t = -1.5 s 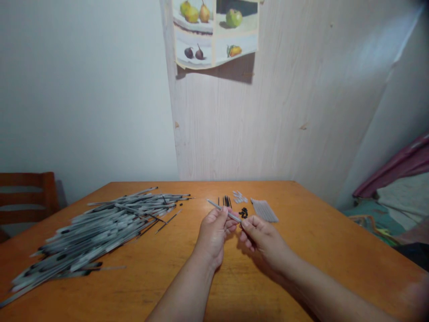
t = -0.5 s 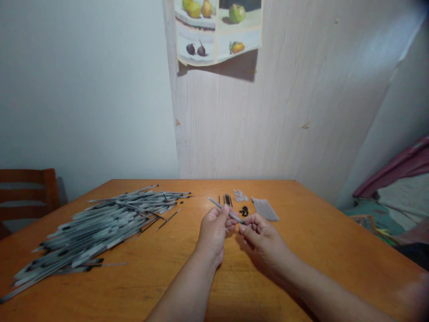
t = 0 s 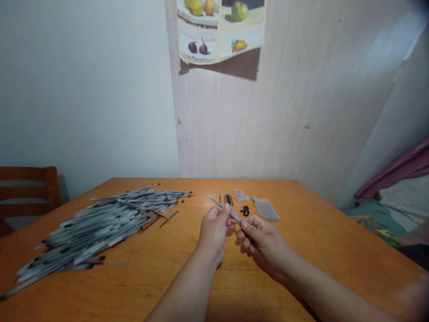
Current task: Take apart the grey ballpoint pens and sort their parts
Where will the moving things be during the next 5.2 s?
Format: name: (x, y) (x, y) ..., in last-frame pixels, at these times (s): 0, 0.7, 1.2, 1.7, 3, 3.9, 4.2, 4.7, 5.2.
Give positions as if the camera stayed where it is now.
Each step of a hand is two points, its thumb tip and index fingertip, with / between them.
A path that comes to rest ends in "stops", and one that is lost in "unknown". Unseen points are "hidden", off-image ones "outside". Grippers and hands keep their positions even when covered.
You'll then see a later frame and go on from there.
grey pen barrel: (225, 209) (225, 209) (225, 210) (222, 210) (209, 212) (212, 213) (212, 212) (213, 212) (191, 211)
black pen tip: (242, 223) (242, 223) (241, 223) (242, 225) (251, 217) (250, 217) (248, 216) hidden hidden
thin ink refill: hidden hidden hidden hidden (220, 216) (222, 217) (222, 218) (224, 218) (229, 214)
left hand: (230, 204)/(231, 212) (230, 203)/(230, 213) (230, 204)/(229, 214) (226, 202)/(226, 213) (209, 205)/(213, 212) (212, 205)/(216, 212) (211, 205)/(215, 212) (213, 206)/(217, 212) (189, 203)/(196, 208)
right hand: (243, 223)/(243, 230) (242, 225)/(244, 230) (241, 224)/(244, 230) (239, 226)/(246, 230) (254, 220)/(253, 220) (254, 219)/(254, 222) (250, 219)/(249, 224) (240, 228)/(239, 233) (253, 226)/(254, 233)

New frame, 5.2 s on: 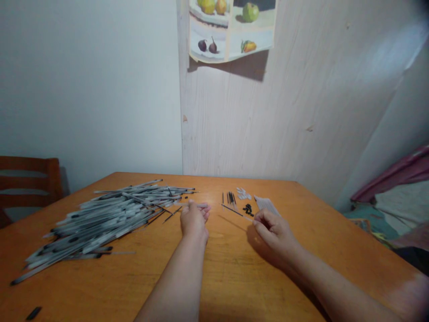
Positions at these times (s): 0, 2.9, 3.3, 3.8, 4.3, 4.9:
grey pen barrel: (195, 207) (262, 193) (281, 204) (277, 209) hidden hidden
right hand: (256, 223)/(257, 229) (267, 201)/(268, 209) (287, 212)/(288, 218) (282, 211)/(283, 218) (284, 210)/(284, 218) (284, 205)/(282, 209)

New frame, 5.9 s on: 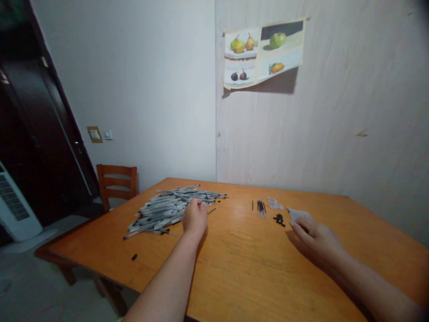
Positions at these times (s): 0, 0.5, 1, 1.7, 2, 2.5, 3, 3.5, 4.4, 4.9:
translucent grey pen: hidden hidden hidden hidden hidden (212, 182) (211, 193) hidden hidden hidden
left hand: (203, 204)/(203, 205) (159, 208)/(162, 203) (155, 210)/(162, 205) (160, 208)/(165, 207) (169, 201)/(172, 201) (216, 190)/(217, 192) (211, 199)/(211, 201) (195, 195)/(197, 197) (191, 194)/(193, 195) (179, 212)/(181, 213)
right hand: (289, 227)/(298, 239) (268, 247)/(280, 258) (268, 246)/(279, 256) (268, 245)/(278, 256) (267, 245)/(277, 255) (267, 243)/(276, 254) stops

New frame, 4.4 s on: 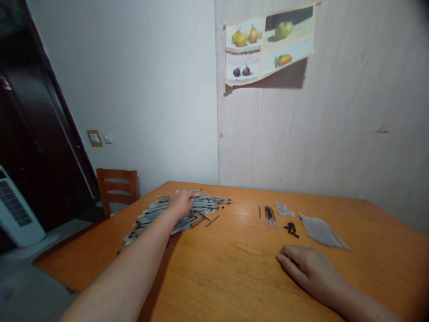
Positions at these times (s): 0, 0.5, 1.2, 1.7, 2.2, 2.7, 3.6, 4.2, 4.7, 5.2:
grey ballpoint pen: hidden hidden hidden hidden (245, 194) (278, 208) (275, 218) (271, 217) (269, 217) (273, 215)
clear pen cap: hidden hidden hidden hidden (252, 213) (284, 231) (288, 242) (287, 239) (285, 239) (289, 236)
black pen tip: hidden hidden hidden hidden (238, 174) (272, 187) (265, 195) (257, 196) (255, 197) (260, 195)
left hand: (192, 200)/(195, 201) (179, 220)/(181, 222) (180, 227)/(180, 228) (191, 220)/(188, 224) (251, 205)/(248, 209) (289, 226)/(281, 228) (282, 219)/(282, 220) (279, 215)/(276, 222) (278, 214)/(274, 223) (280, 217)/(282, 221)
right hand: (280, 257)/(289, 270) (280, 257)/(288, 268) (280, 255)/(289, 266) (280, 256)/(288, 266) (279, 253)/(284, 262) (288, 233)/(280, 231) (288, 239)/(281, 246) (288, 237)/(281, 248) (284, 238)/(277, 247) (291, 235)/(285, 244)

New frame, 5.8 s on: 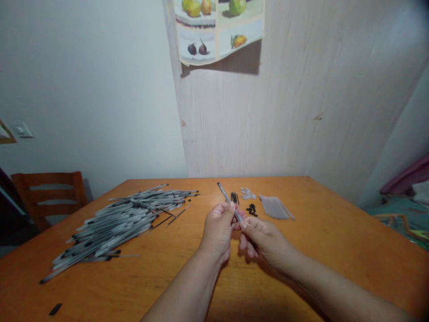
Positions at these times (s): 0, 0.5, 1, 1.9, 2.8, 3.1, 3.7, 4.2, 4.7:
grey ballpoint pen: (231, 203) (218, 201) (215, 204) (215, 204) (217, 204) (219, 204) (239, 216) (227, 202) (225, 202)
clear pen cap: (243, 223) (240, 224) (259, 205) (253, 194) (252, 194) (249, 195) hidden hidden hidden
black pen tip: (219, 184) (205, 184) (203, 191) (203, 191) (205, 191) (207, 189) (248, 208) (244, 206) (244, 209)
left hand: (236, 201)/(237, 209) (224, 198)/(222, 208) (219, 202)/(220, 208) (221, 200)/(222, 209) (222, 201)/(223, 210) (224, 202)/(225, 211) (240, 219)/(244, 220) (234, 203)/(237, 203) (228, 200)/(232, 204)
right hand: (242, 223)/(236, 232) (240, 229)/(242, 241) (254, 209)/(258, 213) (256, 198)/(256, 200) (255, 199)/(254, 200) (252, 196)/(254, 199) (248, 196)/(250, 204) (246, 202)/(247, 208) (247, 204)/(242, 219)

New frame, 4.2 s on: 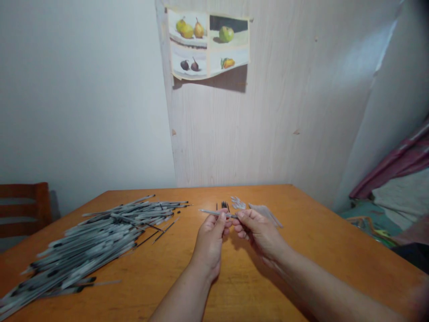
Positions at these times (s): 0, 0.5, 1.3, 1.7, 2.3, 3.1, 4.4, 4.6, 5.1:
grey ballpoint pen: (220, 214) (217, 214) (216, 215) (215, 214) (215, 215) (214, 215) (214, 216) (211, 216) (207, 218)
black pen tip: (237, 216) (236, 220) (233, 223) (233, 224) stops
left hand: (227, 214)/(230, 214) (221, 211)/(225, 215) (219, 210)/(220, 220) (220, 211)/(221, 220) (220, 211)/(220, 221) (219, 211)/(219, 221) (219, 211)/(218, 222) (216, 210)/(217, 221) (208, 212)/(212, 220)
right hand: (238, 212)/(239, 219) (239, 215)/(235, 230) (231, 226)/(235, 231) (233, 221)/(234, 234) (237, 218)/(231, 233) (232, 223)/(234, 234) (233, 224)/(234, 233) (232, 227)/(236, 232) (233, 228)/(238, 229)

